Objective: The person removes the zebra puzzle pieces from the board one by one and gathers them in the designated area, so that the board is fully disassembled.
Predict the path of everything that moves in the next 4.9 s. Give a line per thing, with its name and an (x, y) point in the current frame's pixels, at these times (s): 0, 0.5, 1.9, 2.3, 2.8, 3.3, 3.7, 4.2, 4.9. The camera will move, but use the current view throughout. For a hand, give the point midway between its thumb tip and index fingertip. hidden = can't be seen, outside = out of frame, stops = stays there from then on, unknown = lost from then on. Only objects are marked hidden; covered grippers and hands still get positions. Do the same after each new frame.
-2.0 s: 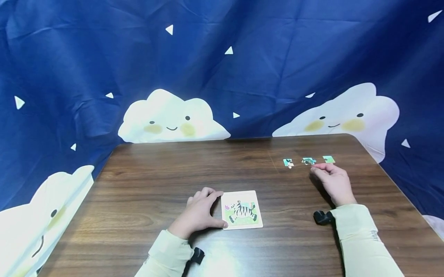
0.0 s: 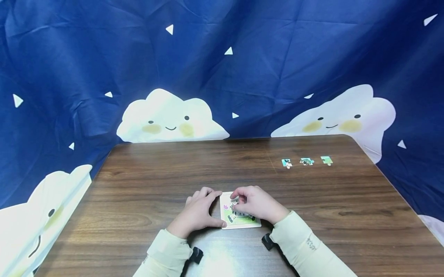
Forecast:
pink and green zebra puzzle piece: (229, 208) (229, 208) (228, 209) (230, 207) (239, 199) (251, 192) (261, 189) (274, 187) (289, 183)
right hand: (237, 205) (237, 211) (239, 208) (239, 205) (247, 197) (261, 190) (271, 186) (284, 184) (298, 180)

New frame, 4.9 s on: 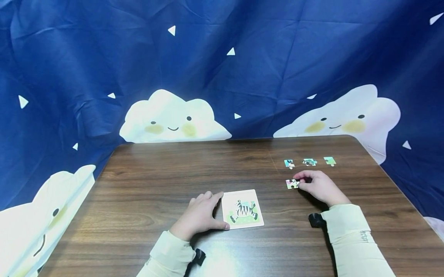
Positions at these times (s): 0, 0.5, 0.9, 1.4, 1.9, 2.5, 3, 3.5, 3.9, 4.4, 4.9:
right hand: (301, 181) (305, 180) (305, 179) (305, 177) (295, 179) (271, 187) (256, 197) (250, 209) (252, 210) (253, 206) (251, 205)

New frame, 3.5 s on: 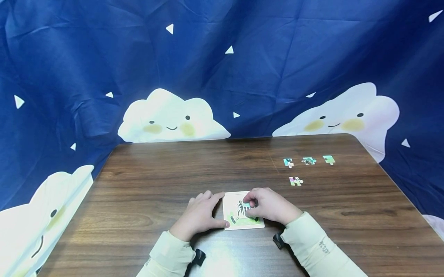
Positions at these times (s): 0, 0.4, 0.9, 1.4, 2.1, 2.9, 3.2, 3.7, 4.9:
black and white striped puzzle piece: (243, 209) (244, 209) (243, 207) (242, 206) (249, 200) (272, 190) (281, 186) (296, 182) (319, 181)
right hand: (250, 208) (252, 209) (253, 205) (250, 205) (257, 196) (281, 187) (290, 184) (305, 179) (327, 177)

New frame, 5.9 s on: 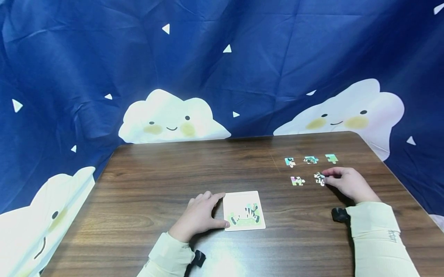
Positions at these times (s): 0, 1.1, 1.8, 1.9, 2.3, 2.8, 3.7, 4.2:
right hand: (326, 177) (294, 178) (267, 197) (264, 201) (259, 212) (260, 212) (261, 209) (268, 202)

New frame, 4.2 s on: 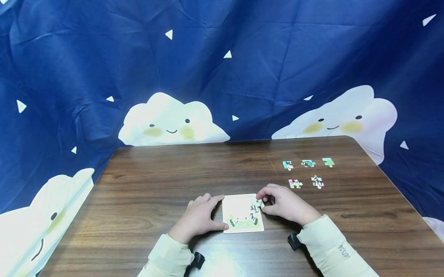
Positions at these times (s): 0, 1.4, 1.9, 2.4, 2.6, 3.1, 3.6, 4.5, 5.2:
teal and green striped puzzle piece: (257, 204) (299, 186) (313, 182) (325, 180) (329, 180) (337, 180) stops
right hand: (266, 204) (306, 185) (320, 182) (332, 178) (335, 178) (344, 175) (344, 178) (345, 179) (326, 169)

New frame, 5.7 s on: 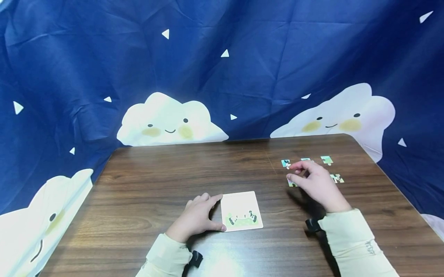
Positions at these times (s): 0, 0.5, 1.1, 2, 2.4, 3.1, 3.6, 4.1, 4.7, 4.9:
green corner puzzle piece with hoof: (232, 222) (232, 222) (232, 222) (231, 221) (232, 221) (231, 220) (244, 215) (258, 209) (281, 206) (288, 206)
right hand: (294, 172) (262, 190) (240, 219) (241, 221) (240, 221) (239, 221) (251, 215) (267, 209) (288, 208) (294, 208)

